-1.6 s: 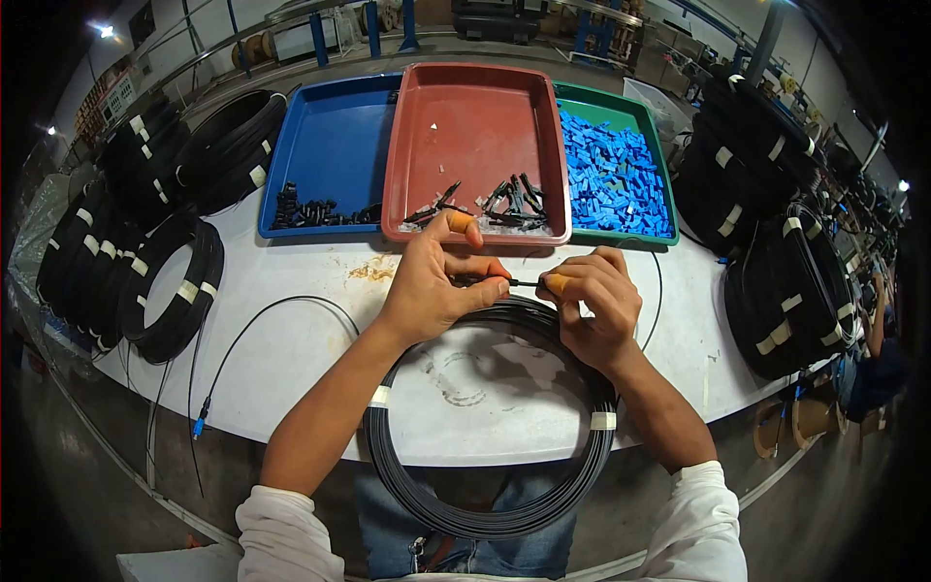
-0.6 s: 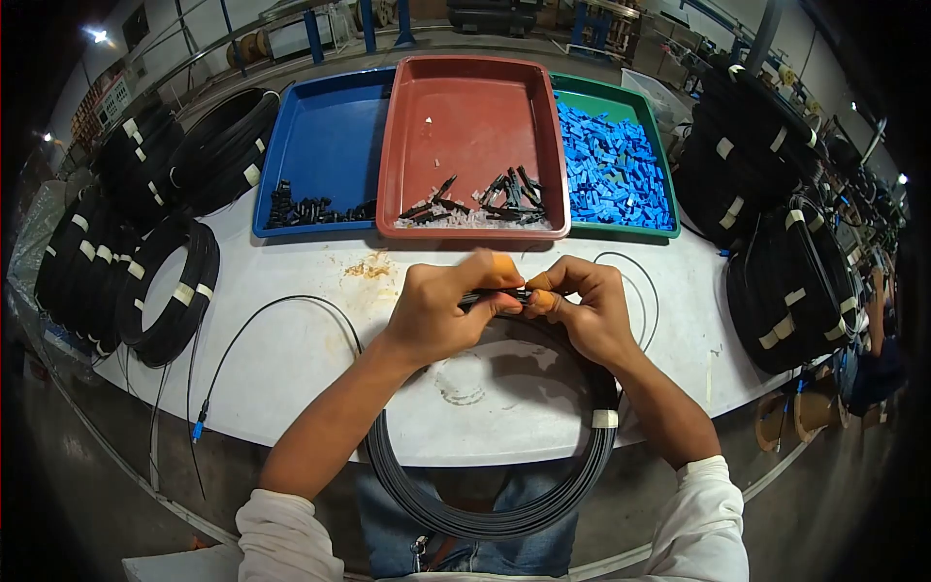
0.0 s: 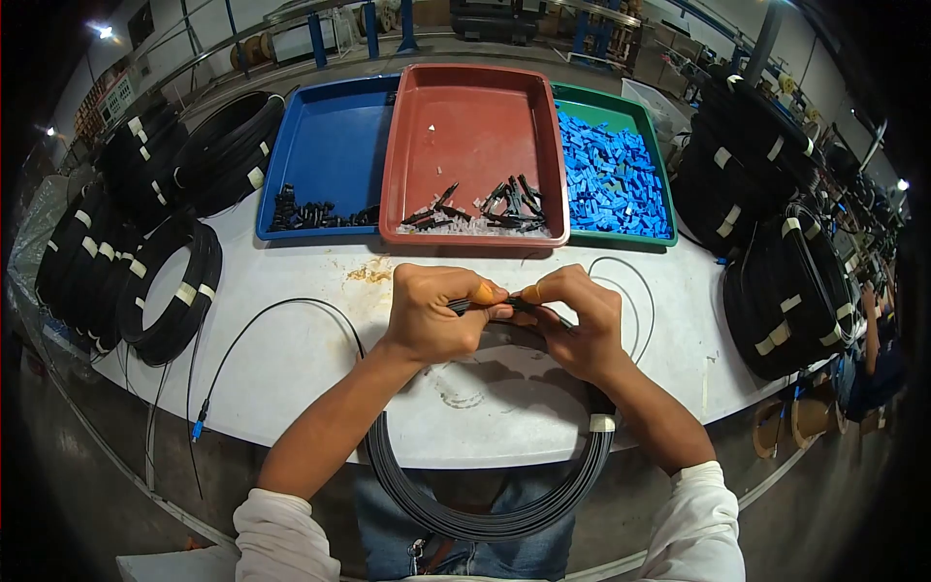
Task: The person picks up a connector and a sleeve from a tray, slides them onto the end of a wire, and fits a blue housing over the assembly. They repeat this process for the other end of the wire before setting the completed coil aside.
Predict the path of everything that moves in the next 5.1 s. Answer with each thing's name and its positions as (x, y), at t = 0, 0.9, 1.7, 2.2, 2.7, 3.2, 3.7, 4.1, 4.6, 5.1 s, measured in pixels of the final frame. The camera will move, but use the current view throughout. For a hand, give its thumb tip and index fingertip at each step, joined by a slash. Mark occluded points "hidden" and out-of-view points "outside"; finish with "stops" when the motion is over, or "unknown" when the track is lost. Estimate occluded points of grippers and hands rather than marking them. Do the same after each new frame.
black connector body: (492, 303) (515, 308) (507, 305) (507, 301) (515, 296) (516, 291) hidden hidden hidden (522, 289)
left hand: (500, 303)/(495, 304) (507, 310)/(507, 306) (490, 303)/(501, 300) (496, 305)/(500, 304) (513, 302)/(507, 289) (509, 295)/(506, 287) (497, 302)/(504, 303) (500, 304)/(504, 308) (490, 299)/(506, 295) (515, 294)/(511, 282)
right hand: (530, 312)/(531, 297) (528, 313)/(531, 305) (538, 314)/(535, 307) (533, 318)/(529, 303) (538, 302)/(539, 294) (544, 298)/(541, 284) (521, 308)/(531, 298) (532, 305)/(534, 296) (547, 308)/(540, 301) (558, 297)/(549, 291)

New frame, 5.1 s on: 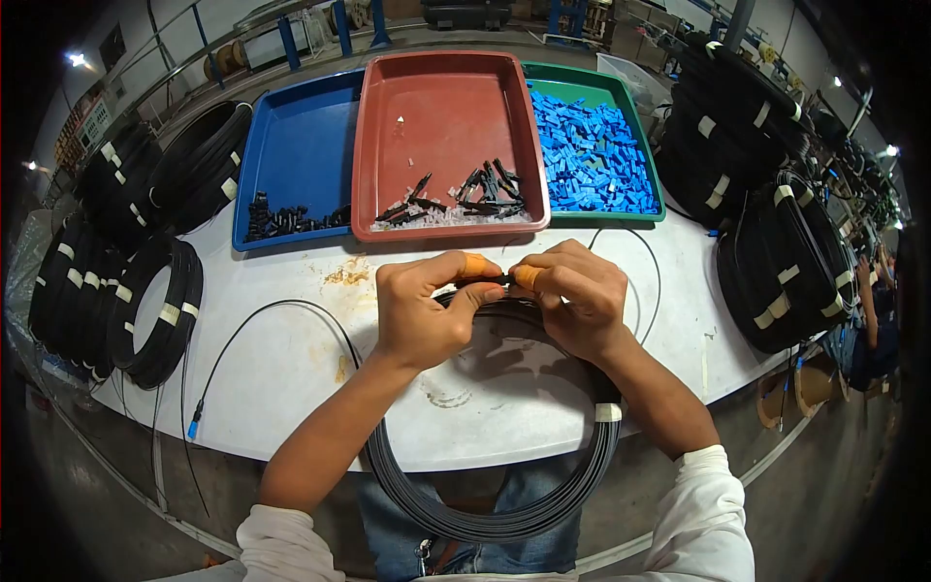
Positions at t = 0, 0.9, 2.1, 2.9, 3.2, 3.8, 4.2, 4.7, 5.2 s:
coiled black cable with tape bands: (493, 420) (492, 421) (489, 420) (490, 416) (489, 411) (485, 386) (491, 412) (495, 420) (490, 420)
black connector body: (499, 279) (495, 287) (470, 280) (494, 264) (495, 270) (497, 271) (516, 246) (492, 274) (487, 274)
small clear sleeve: hidden hidden hidden hidden hidden hidden (449, 212) (459, 268) (464, 275)
left hand: (492, 286)/(486, 273) (469, 293)/(483, 273) (446, 279)/(431, 208) (459, 271)/(442, 208) (423, 207)/(425, 196) (447, 186)/(448, 180) (444, 218)/(446, 210) (452, 269)/(454, 259) (455, 280)/(458, 269)
right hand: (539, 285)/(528, 280) (524, 298)/(521, 286) (530, 303)/(482, 277) (527, 279)/(503, 254) (523, 285)/(510, 261) (530, 282)/(512, 259) (536, 256)/(527, 237) (519, 279)/(508, 263) (514, 282)/(509, 263)

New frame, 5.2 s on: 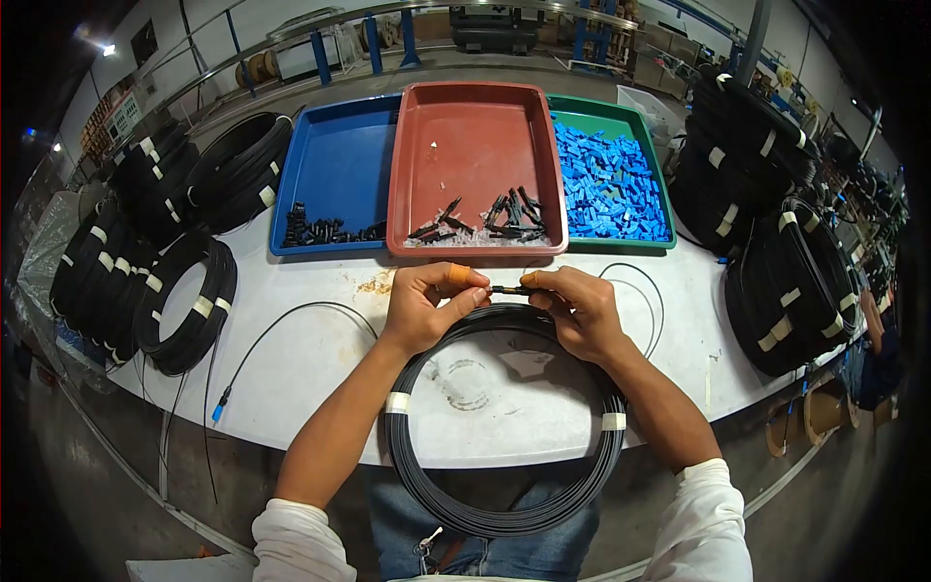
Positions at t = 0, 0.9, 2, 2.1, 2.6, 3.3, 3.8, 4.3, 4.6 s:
coiled black cable with tape bands: (505, 420) (504, 419) (505, 419) (505, 419) (506, 418) (505, 419) (506, 420) (508, 417) (521, 405)
left hand: (481, 294)/(483, 284) (486, 298)/(488, 287) (482, 289)/(482, 277) (483, 294)/(485, 282) (486, 296)/(487, 279) (490, 301)/(488, 262) (484, 303)/(488, 278) (493, 269)/(487, 239) (576, 216)/(583, 201)

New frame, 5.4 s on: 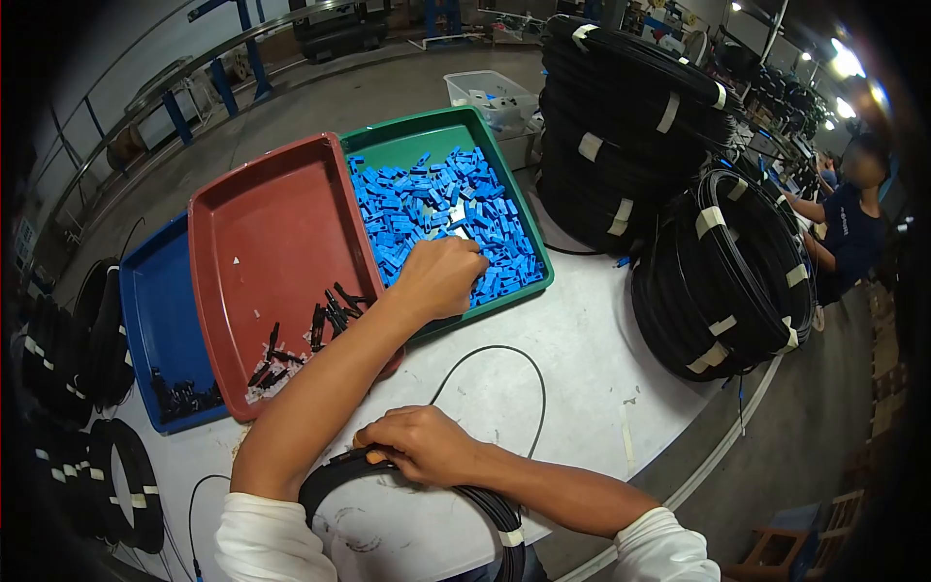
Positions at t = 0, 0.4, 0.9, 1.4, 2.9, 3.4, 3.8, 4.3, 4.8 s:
coiled black cable with tape bands: (412, 541) (402, 552) (401, 554) (394, 558) (400, 556) (398, 557) (399, 555) (398, 558) (395, 564)
black connector body: (352, 454) (352, 453) (337, 445) (315, 447) (318, 463) (313, 464) (335, 436) (335, 452) (332, 471)
blue connector housing: hidden hidden (265, 434) (263, 445) (297, 465) (286, 467) (290, 472) (301, 479) (313, 483)
left hand: (466, 281)/(470, 278) (436, 272)/(440, 251) (266, 436)/(259, 420) (274, 453)/(260, 452) (309, 469)/(288, 463) (297, 472)/(278, 465) (302, 471)/(236, 438) (312, 478)/(247, 442) (327, 486)/(274, 446)
right hand: (371, 459)/(364, 444) (375, 455)/(363, 440) (368, 444)/(337, 437) (347, 448)/(314, 446) (356, 461)/(321, 462) (361, 458)/(312, 458) (365, 435)/(355, 430) (364, 442)/(350, 440) (351, 463)/(341, 461)

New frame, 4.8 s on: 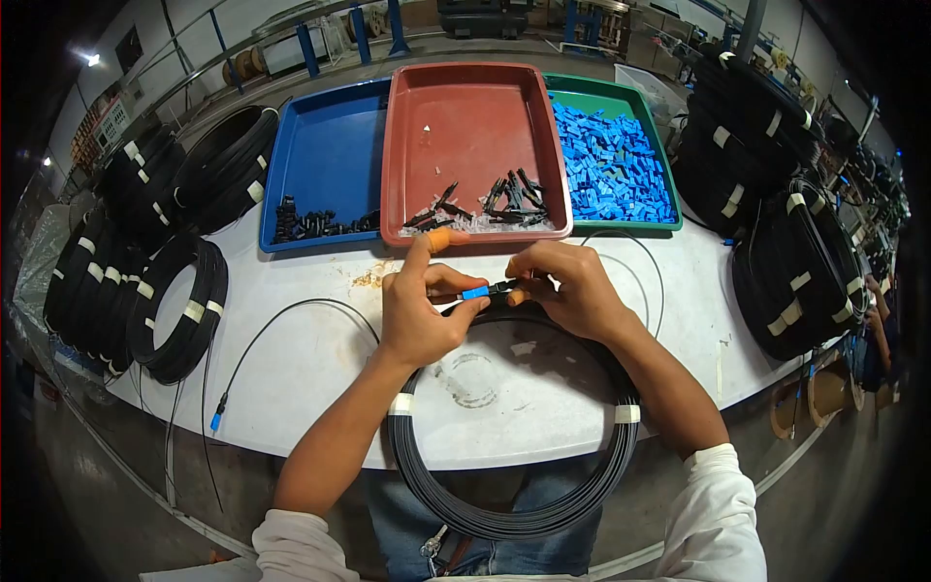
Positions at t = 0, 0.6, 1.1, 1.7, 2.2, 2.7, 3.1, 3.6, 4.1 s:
blue connector housing: (476, 292) (488, 294) (490, 305) (495, 291) (486, 296) hidden hidden hidden hidden
left hand: (484, 304)/(460, 239) (487, 305)/(473, 264) (497, 311)/(488, 280) (497, 300)/(488, 269) (484, 300)/(486, 297) stops
right hand: (520, 286)/(520, 272) (530, 280)/(536, 275) (527, 288)/(538, 288) (535, 285)/(533, 284) (524, 297)/(522, 297) (522, 300)/(512, 297) (506, 313)/(513, 307) (509, 312)/(511, 301) (524, 297)/(516, 295)

